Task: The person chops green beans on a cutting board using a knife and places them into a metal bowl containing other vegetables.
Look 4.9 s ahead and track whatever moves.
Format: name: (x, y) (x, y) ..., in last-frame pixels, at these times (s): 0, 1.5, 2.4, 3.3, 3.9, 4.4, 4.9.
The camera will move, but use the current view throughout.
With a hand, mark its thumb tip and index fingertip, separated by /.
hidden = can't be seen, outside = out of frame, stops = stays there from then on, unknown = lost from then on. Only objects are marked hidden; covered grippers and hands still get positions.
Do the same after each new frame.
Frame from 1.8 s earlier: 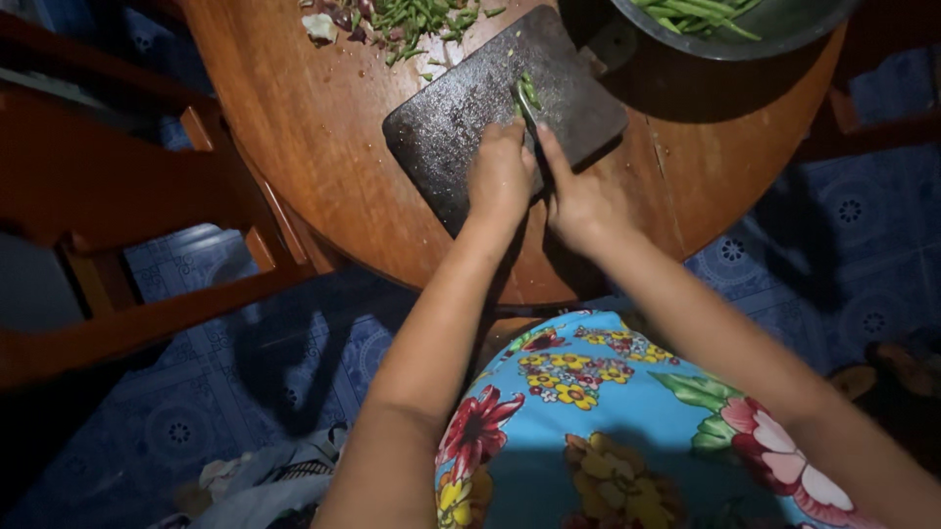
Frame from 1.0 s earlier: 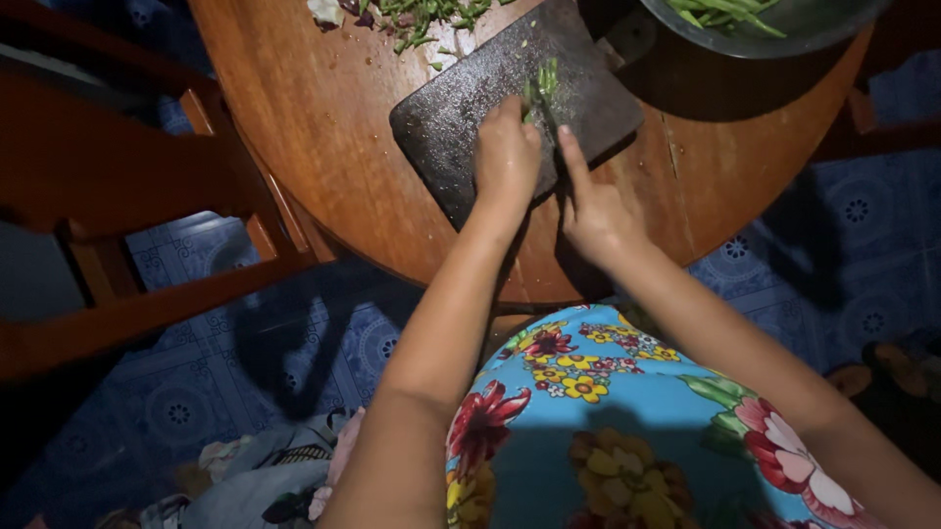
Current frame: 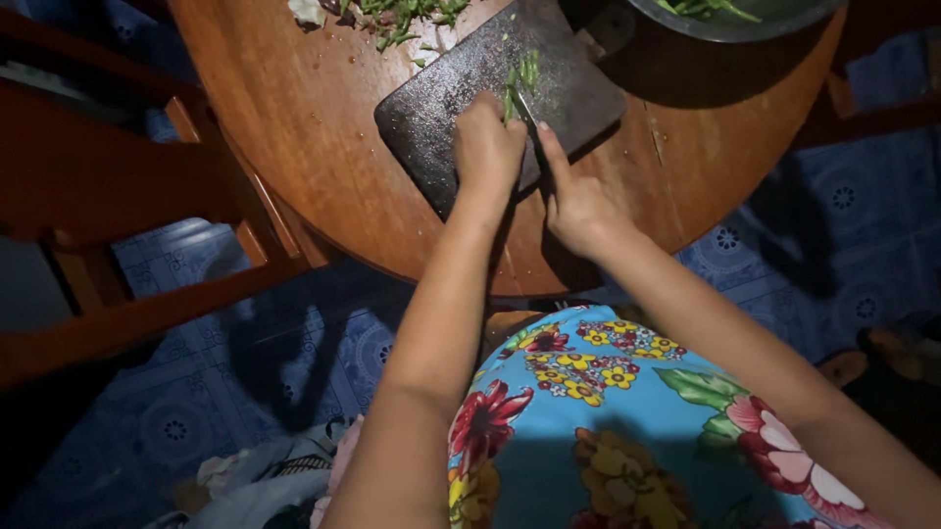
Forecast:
purple-handled knife: (537, 140) (533, 147) (564, 136) outside (667, 65) (560, 129) (551, 128)
green bean: hidden hidden hidden hidden (562, 58) (530, 92) (533, 95)
left hand: (511, 120)/(500, 114) (481, 122)/(478, 125) (531, 83)/(520, 75) outside (571, 78)/(556, 71) (536, 108)/(524, 71) (537, 111)/(529, 72)
right hand: (555, 197)/(549, 124) (546, 187)/(538, 116) (572, 173)/(572, 100) outside (665, 109)/(690, 22) (587, 183)/(568, 118) (578, 184)/(559, 111)

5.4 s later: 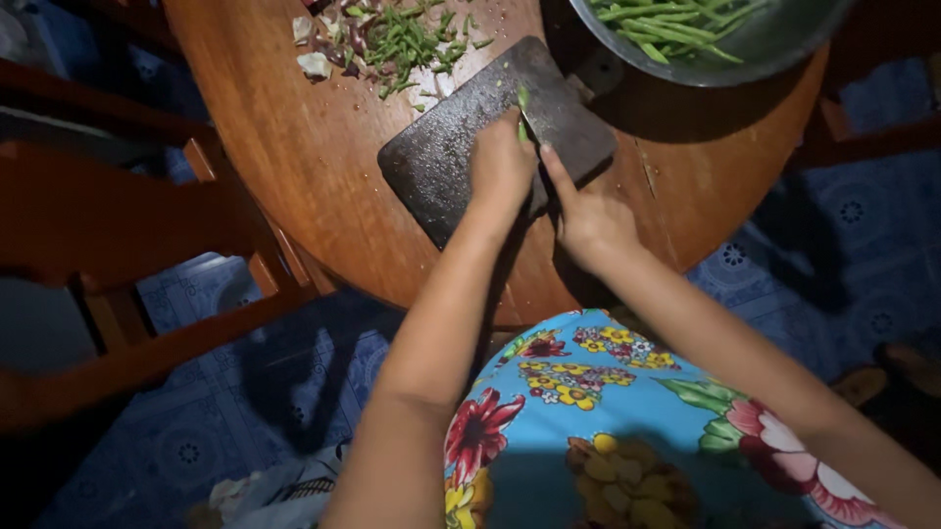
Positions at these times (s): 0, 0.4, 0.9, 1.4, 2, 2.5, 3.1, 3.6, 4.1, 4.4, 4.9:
green bean: (522, 128) (518, 139) (522, 140) (518, 127) (517, 130) (513, 126) (519, 142) (514, 153) (500, 130) stops
left hand: (523, 139)/(519, 107) (517, 133)/(508, 118) (518, 137)/(515, 119) (517, 136)/(513, 116) (522, 140)/(509, 118) (512, 132)/(510, 129) (518, 148)/(517, 133) (516, 162)/(509, 139) (510, 148)/(504, 134) (507, 155)/(506, 141) (508, 151)/(503, 142)
right hand: (569, 213)/(548, 147) (563, 206)/(548, 141) (568, 212)/(545, 151) (563, 219)/(548, 154) (562, 212)/(550, 150) (560, 211)/(549, 150) (559, 202)/(534, 140) (559, 213)/(543, 152) (554, 214)/(535, 156) stops

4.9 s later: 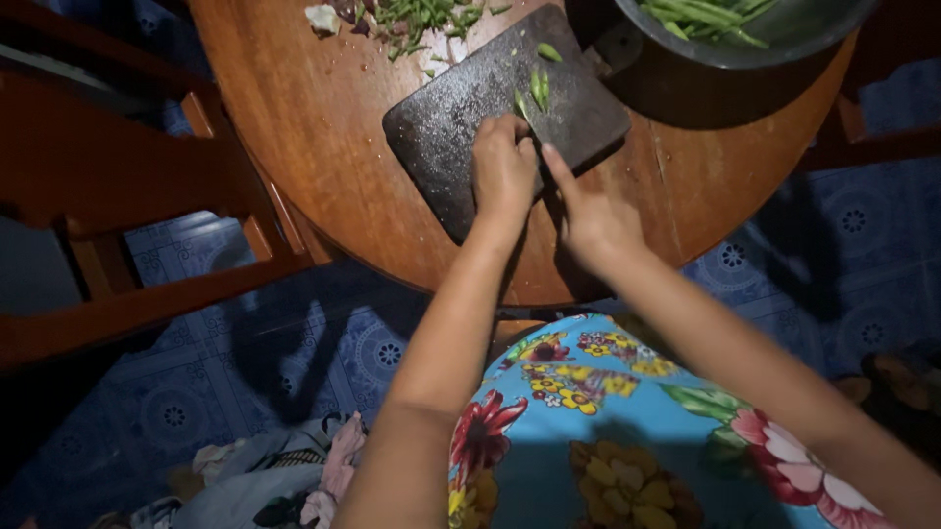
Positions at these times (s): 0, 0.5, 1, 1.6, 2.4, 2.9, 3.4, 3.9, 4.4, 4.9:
purple-handled knife: (544, 156) (548, 152) (541, 155) (542, 156) (538, 150) (543, 166) (557, 167) (607, 130) (595, 137) (691, 107)
green bean: (523, 112) (512, 108) (516, 112) (502, 109) (517, 120) (517, 122) (500, 118) (545, 99) (554, 79) outside
left hand: (524, 139)/(520, 128) (510, 123)/(507, 121) (518, 139)/(516, 122) (505, 131)/(501, 116) (513, 142)/(517, 132) (515, 143)/(510, 133) (492, 118)/(489, 106) (543, 119)/(536, 77) (565, 90)/(555, 54) (662, 0)/outside
right hand: (570, 215)/(547, 145) (574, 206)/(559, 141) (567, 210)/(545, 147) (563, 212)/(552, 149) (549, 196)/(544, 129) (555, 212)/(553, 152) (560, 200)/(566, 136) (605, 167)/(623, 89) (592, 178)/(605, 103) (665, 135)/(689, 40)

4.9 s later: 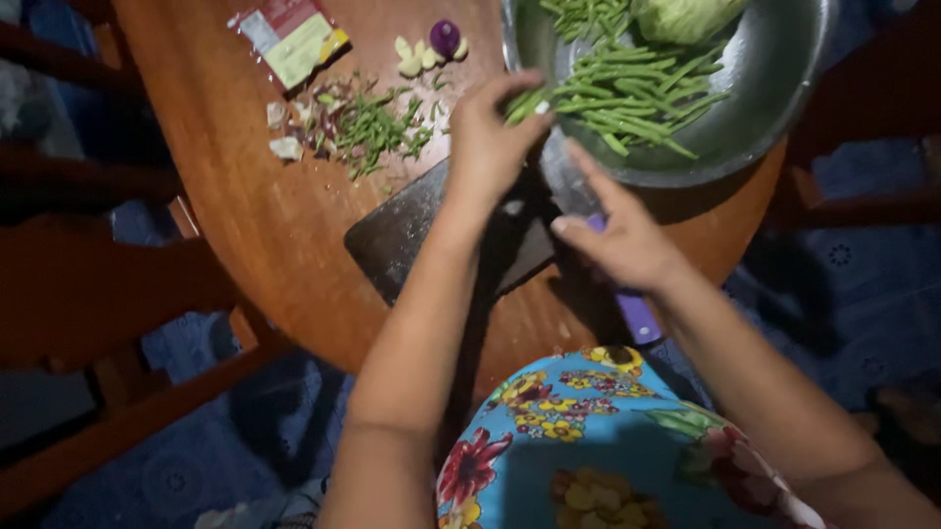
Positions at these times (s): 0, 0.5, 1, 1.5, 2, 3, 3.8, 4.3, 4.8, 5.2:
purple-handled knife: (581, 203) (735, 96) (745, 86) (561, 197) (530, 220) (526, 219) (527, 209) (516, 208) (521, 214) (517, 218)
green bean: hidden hidden hidden (500, 185) (505, 211) (514, 210) (502, 199) (505, 201) (490, 189) (493, 186)
left hand: (544, 119)/(531, 84) (611, 36)/(618, 30) (623, 65)/(611, 62) (514, 212)/(501, 214) (506, 198)/(491, 194) (504, 189)/(501, 178) (496, 184)/(493, 179) (503, 195)/(498, 185) (504, 205)/(491, 183) (493, 206)/(491, 181)
right hand: (561, 227)/(571, 148) (711, 133)/(754, 48) (724, 114)/(761, 46) (575, 222)/(565, 164) (555, 266)/(537, 214) (549, 271)/(533, 217) (541, 260)/(536, 208) (539, 262)/(521, 208) (539, 269)/(533, 216) (533, 270)/(525, 218)

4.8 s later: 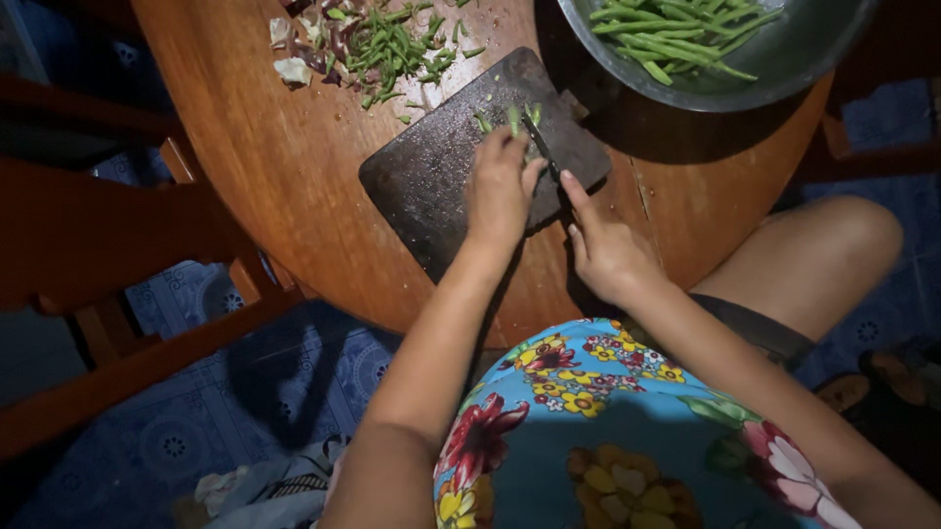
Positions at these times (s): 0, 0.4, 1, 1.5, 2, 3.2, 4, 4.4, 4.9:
purple-handled knife: (556, 172) (552, 177) (540, 168) (542, 168) (541, 183) (542, 182) (557, 179) (577, 194) (808, 16)
green bean: (523, 143) (526, 140) (526, 133) (518, 133) (515, 131) (522, 121) (518, 127) (535, 127) outside
left hand: (538, 162)/(524, 136) (525, 163)/(525, 133) (535, 177)/(528, 148) (533, 176)/(524, 152) (527, 174)/(522, 155) (508, 151)/(504, 143) (533, 131)/(520, 100) (539, 125)/(529, 104) outside
right hand: (573, 234)/(570, 174) (567, 235)/(562, 177) (561, 226)/(547, 162) (558, 223)/(551, 159) (565, 241)/(552, 183) (558, 234)/(552, 172) (564, 222)/(568, 156) (575, 218)/(571, 158) (763, 63)/outside

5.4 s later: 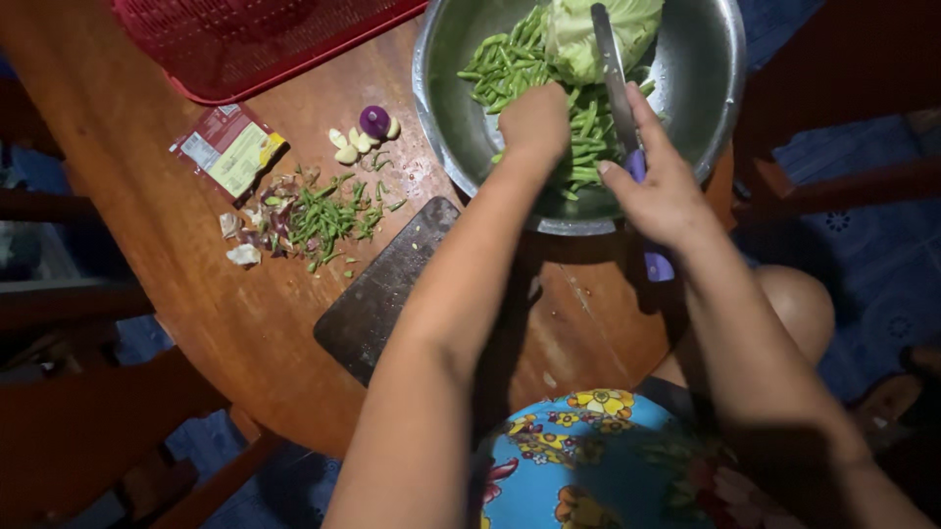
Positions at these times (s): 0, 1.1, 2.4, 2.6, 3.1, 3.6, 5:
purple-handled knife: (625, 125) (474, 298) (462, 296) (460, 299) (454, 297) (462, 303) (460, 301)
green bean: hidden (431, 281) (425, 276) (423, 265) (430, 264) (425, 261) (423, 269)
left hand: (551, 109)/(551, 111) (454, 291)/(424, 283) (427, 281)/(418, 262) (437, 281)/(429, 275) (442, 287)/(437, 282) (424, 277)/(422, 273) (430, 292)/(430, 277)
right hand: (603, 169)/(635, 83) (484, 326)/(476, 270) (487, 339)/(469, 288) (485, 337)/(464, 289) (483, 338)/(458, 291) (492, 350)/(472, 298) (489, 348)/(470, 298)

